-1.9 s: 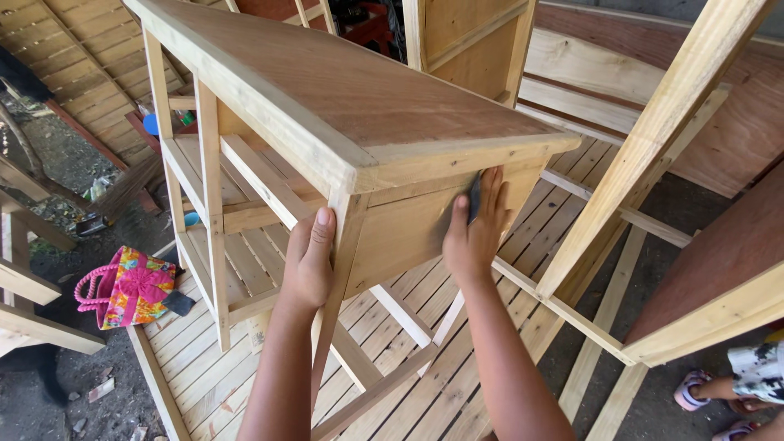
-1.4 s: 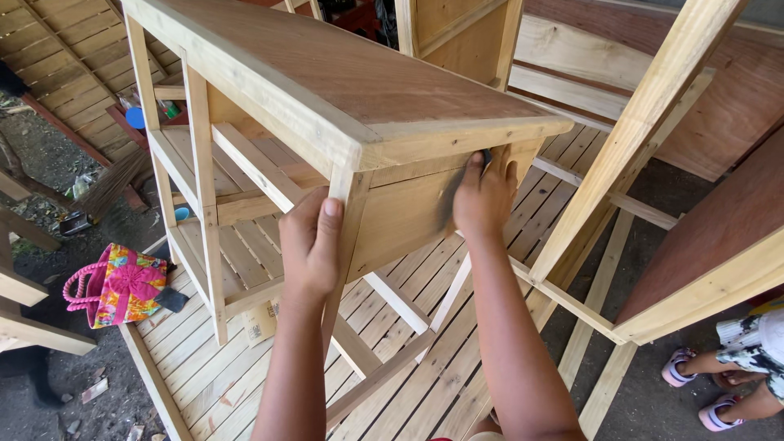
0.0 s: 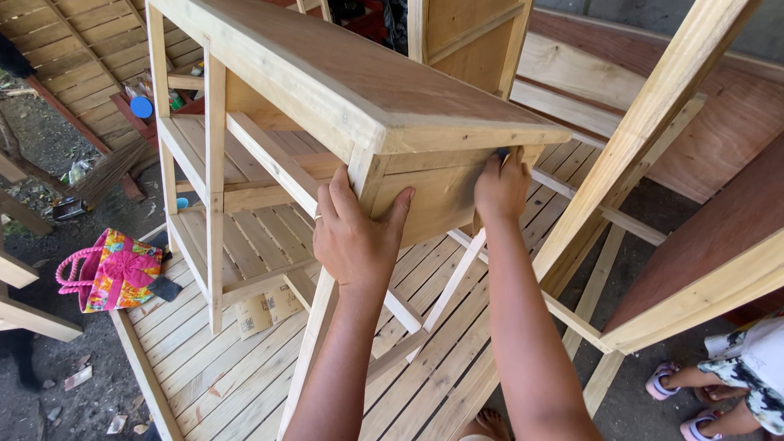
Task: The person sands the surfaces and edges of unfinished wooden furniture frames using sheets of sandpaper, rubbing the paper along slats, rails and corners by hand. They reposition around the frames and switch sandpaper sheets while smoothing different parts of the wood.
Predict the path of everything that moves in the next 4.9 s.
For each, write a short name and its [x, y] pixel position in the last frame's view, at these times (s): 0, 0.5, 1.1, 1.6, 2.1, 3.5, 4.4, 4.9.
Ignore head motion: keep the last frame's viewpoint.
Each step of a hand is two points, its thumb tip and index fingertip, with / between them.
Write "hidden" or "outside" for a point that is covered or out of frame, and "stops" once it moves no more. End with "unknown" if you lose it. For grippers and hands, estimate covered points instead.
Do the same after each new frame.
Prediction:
black and tan sandpaper sheet: [500, 157] [487, 168] [422, 199] [415, 204] [480, 196] [495, 191] [460, 200] [445, 201]
left hand: [411, 192]/[344, 168] [411, 192]/[341, 168] [351, 194]/[359, 174] [329, 186]/[360, 191] [335, 183]/[347, 202] [335, 189]/[338, 209] [321, 197]/[340, 214] [322, 235]/[298, 220]
right hand: [488, 162]/[505, 141] [485, 164]/[510, 139] [355, 238]/[374, 192] [382, 220]/[417, 168] [476, 173]/[501, 162] [490, 175]/[513, 160] [452, 190]/[486, 165] [417, 227]/[441, 182]

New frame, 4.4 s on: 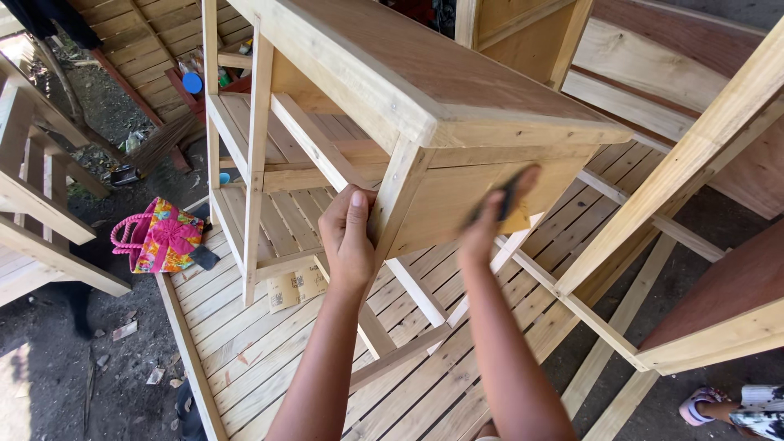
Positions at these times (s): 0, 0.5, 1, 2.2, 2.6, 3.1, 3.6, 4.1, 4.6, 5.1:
black and tan sandpaper sheet: [505, 203] [488, 204] [551, 177] [404, 336] [407, 347] [401, 337] [395, 337] [362, 385] [280, 401] [278, 335]
left hand: [359, 192]/[377, 211] [357, 232]/[335, 216] [440, 269]/[443, 258] outside [301, 425]/[299, 416] [308, 356]/[318, 349] [317, 355]/[322, 348] outside outside [212, 359]/[216, 347]
right hand: [497, 193]/[537, 167] [455, 229]/[485, 183] [532, 175]/[565, 150] [375, 339]/[378, 314] [384, 358]/[379, 332] [363, 342]/[371, 316] [367, 339]/[370, 320] [369, 364]/[365, 358] [300, 381]/[289, 376] [297, 336]/[297, 315]

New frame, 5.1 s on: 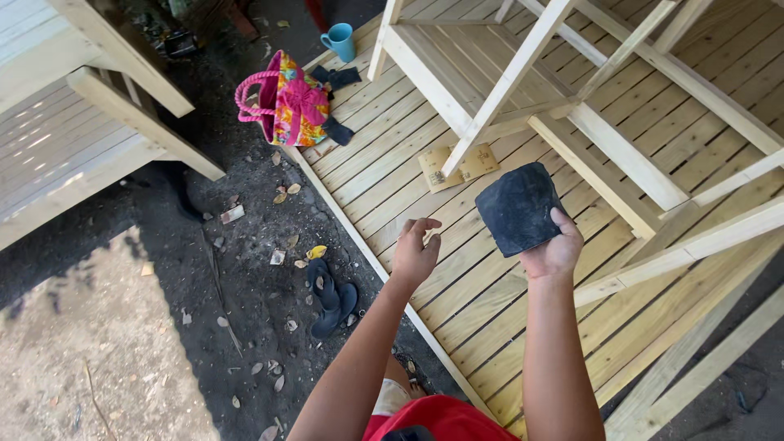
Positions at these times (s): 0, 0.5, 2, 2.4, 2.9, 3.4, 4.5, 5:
black and tan sandpaper sheet: [519, 208] [628, 212] [603, 259] [627, 291] [599, 272] [609, 278] [616, 282] [609, 279]
left hand: [438, 234]/[438, 222] [530, 204]/[540, 191] [538, 222]/[559, 201] stops
right hand: [560, 207]/[543, 185] [609, 209]/[629, 184] [561, 229]/[590, 227] [598, 248]/[625, 252] [573, 246]/[602, 248] [574, 252]/[603, 252] [594, 246]/[614, 249] [580, 247]/[611, 249]

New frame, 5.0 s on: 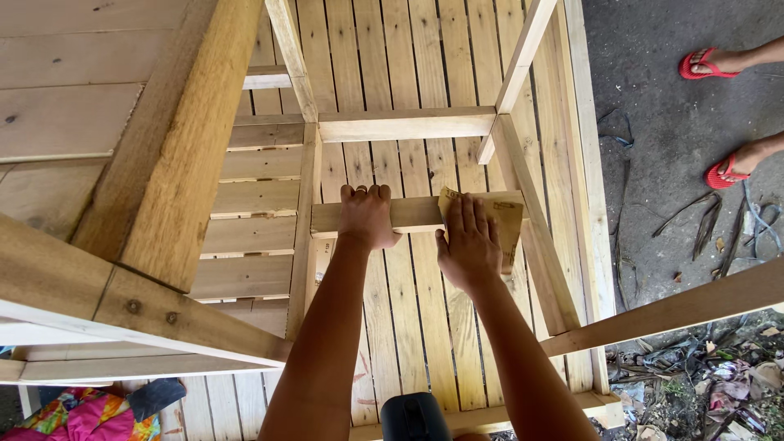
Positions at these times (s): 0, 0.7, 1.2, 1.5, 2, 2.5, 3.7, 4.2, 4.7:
black and tan sandpaper sheet: [488, 223] [455, 198] [470, 211] [469, 187] [491, 185] [446, 211] [344, 169] [314, 189] [315, 185]
left hand: [389, 233]/[378, 204] [388, 232]/[377, 204] [391, 232]/[378, 200] [387, 232]/[378, 204] [389, 229]/[377, 203] [392, 229]/[378, 200] [343, 181]/[338, 162] [355, 181]/[343, 171] [354, 174]/[337, 172]
right hand: [442, 223]/[460, 192] [415, 205]/[424, 177] [428, 222]/[437, 189] [426, 189]/[437, 165] [444, 186]/[457, 163] [408, 205]/[418, 176] [392, 176]/[396, 168] [428, 212]/[420, 186] [426, 215]/[419, 186]

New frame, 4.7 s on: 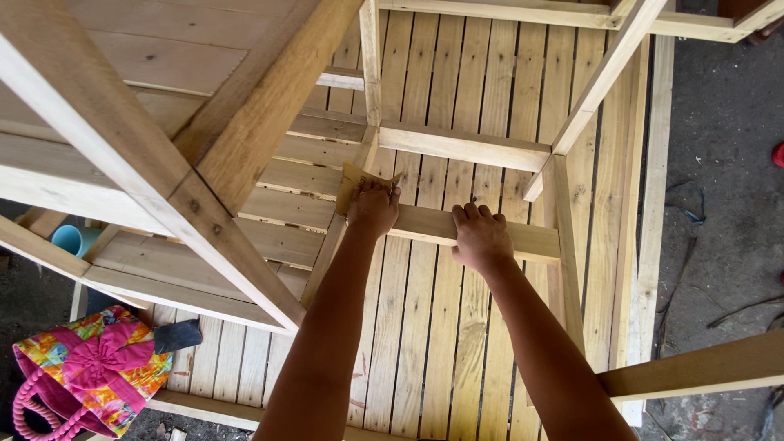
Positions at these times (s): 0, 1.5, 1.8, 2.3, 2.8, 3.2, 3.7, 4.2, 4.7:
black and tan sandpaper sheet: [364, 190] [396, 227] [413, 210] [394, 213] [418, 212] [387, 222] [456, 247] [532, 256] [471, 238]
left hand: [402, 188]/[388, 183] [428, 235]/[425, 215] [443, 218]/[439, 208] [415, 223]/[412, 210] [439, 228]/[426, 246] [415, 232]/[411, 215] [447, 222]/[450, 219] [402, 241]/[412, 201] [402, 235]/[410, 213]
right hand: [461, 243]/[461, 214] [465, 247]/[461, 220] [464, 248]/[461, 223] [463, 248]/[461, 223] [458, 245]/[463, 218] [466, 259]/[497, 208] [481, 254]/[483, 223] [517, 259]/[504, 206] [421, 244]/[444, 203]

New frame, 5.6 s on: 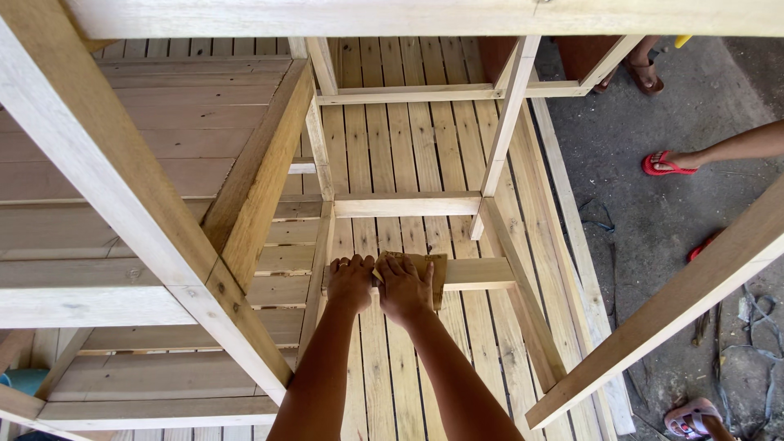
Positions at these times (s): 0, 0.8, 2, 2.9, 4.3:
black and tan sandpaper sheet: [416, 277] [419, 280] [455, 289] [461, 284] [348, 256]
left hand: [360, 289]/[369, 264] [362, 292]/[370, 265] [358, 292]/[369, 267] [363, 289]/[370, 262] [372, 252]/[360, 240]
right hand: [382, 280]/[382, 258] [385, 290]/[386, 264] [425, 284]/[420, 262] [425, 279]/[428, 251] [431, 282]/[421, 254]

